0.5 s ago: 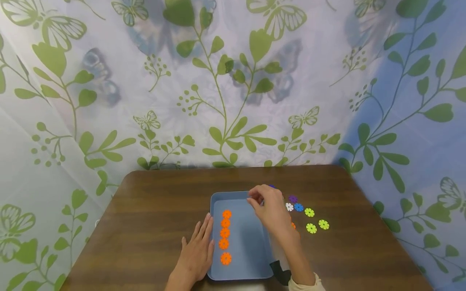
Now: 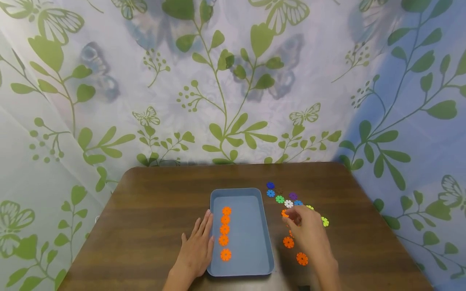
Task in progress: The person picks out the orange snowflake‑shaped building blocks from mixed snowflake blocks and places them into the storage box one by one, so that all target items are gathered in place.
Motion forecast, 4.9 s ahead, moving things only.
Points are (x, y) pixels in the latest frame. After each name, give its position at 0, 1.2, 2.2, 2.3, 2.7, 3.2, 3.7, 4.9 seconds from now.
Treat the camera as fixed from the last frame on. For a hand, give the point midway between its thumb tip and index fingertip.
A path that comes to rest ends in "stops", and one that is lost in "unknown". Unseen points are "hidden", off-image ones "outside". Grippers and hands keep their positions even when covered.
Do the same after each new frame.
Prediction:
orange snowflake block: (302, 259) (300, 257) (300, 258) (300, 257) (296, 246) (284, 235) (264, 229) (237, 207)
right hand: (287, 219) (308, 261) (309, 258) (309, 258) (304, 246) (289, 235) (268, 228) (240, 205)

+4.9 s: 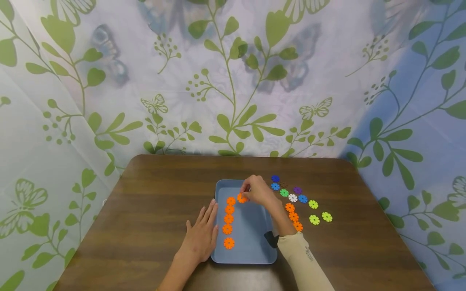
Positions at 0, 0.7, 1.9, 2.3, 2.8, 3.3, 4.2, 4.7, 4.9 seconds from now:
right hand: (245, 196) (246, 197) (249, 198) (246, 193) (242, 187) (246, 180) (269, 178) (298, 188) (303, 193)

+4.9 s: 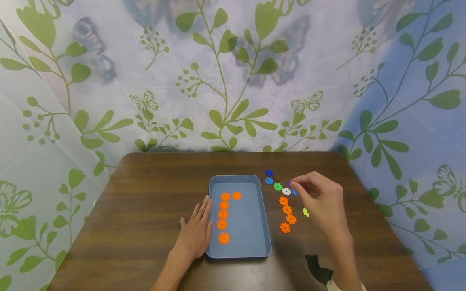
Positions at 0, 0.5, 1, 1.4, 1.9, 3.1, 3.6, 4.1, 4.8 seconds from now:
right hand: (296, 186) (299, 206) (296, 223) (292, 229) (291, 230) (291, 232) (293, 233) (292, 234) (293, 227)

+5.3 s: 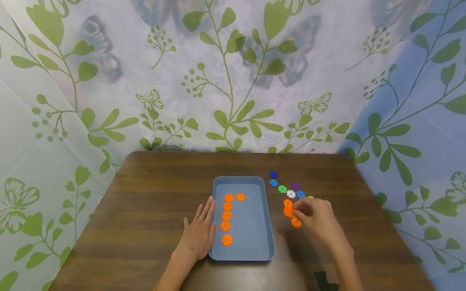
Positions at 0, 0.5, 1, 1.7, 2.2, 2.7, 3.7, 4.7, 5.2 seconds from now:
orange snowflake block: (288, 212) (278, 200) (261, 198) (248, 200) (243, 201) (240, 202) (241, 207) stops
right hand: (297, 214) (285, 203) (266, 198) (252, 200) (246, 201) (245, 199) (246, 204) (248, 203) (248, 200)

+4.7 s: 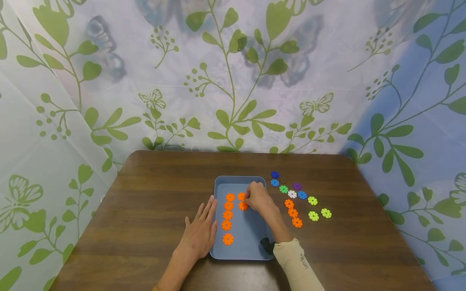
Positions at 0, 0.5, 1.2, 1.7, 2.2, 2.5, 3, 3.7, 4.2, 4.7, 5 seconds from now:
right hand: (249, 203) (249, 200) (269, 198) (286, 203) (299, 210) (302, 216) (303, 220) (301, 224) (302, 225) stops

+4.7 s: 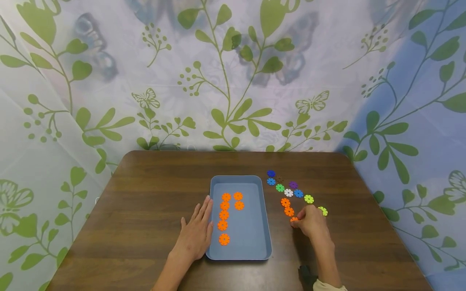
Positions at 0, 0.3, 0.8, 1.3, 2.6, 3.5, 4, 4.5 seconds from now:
orange snowflake block: (294, 221) (296, 223) (300, 220) (303, 212) (290, 197) (265, 195) (254, 197) (246, 201)
right hand: (299, 224) (301, 223) (305, 218) (310, 211) (296, 195) (269, 194) (258, 196) (248, 200)

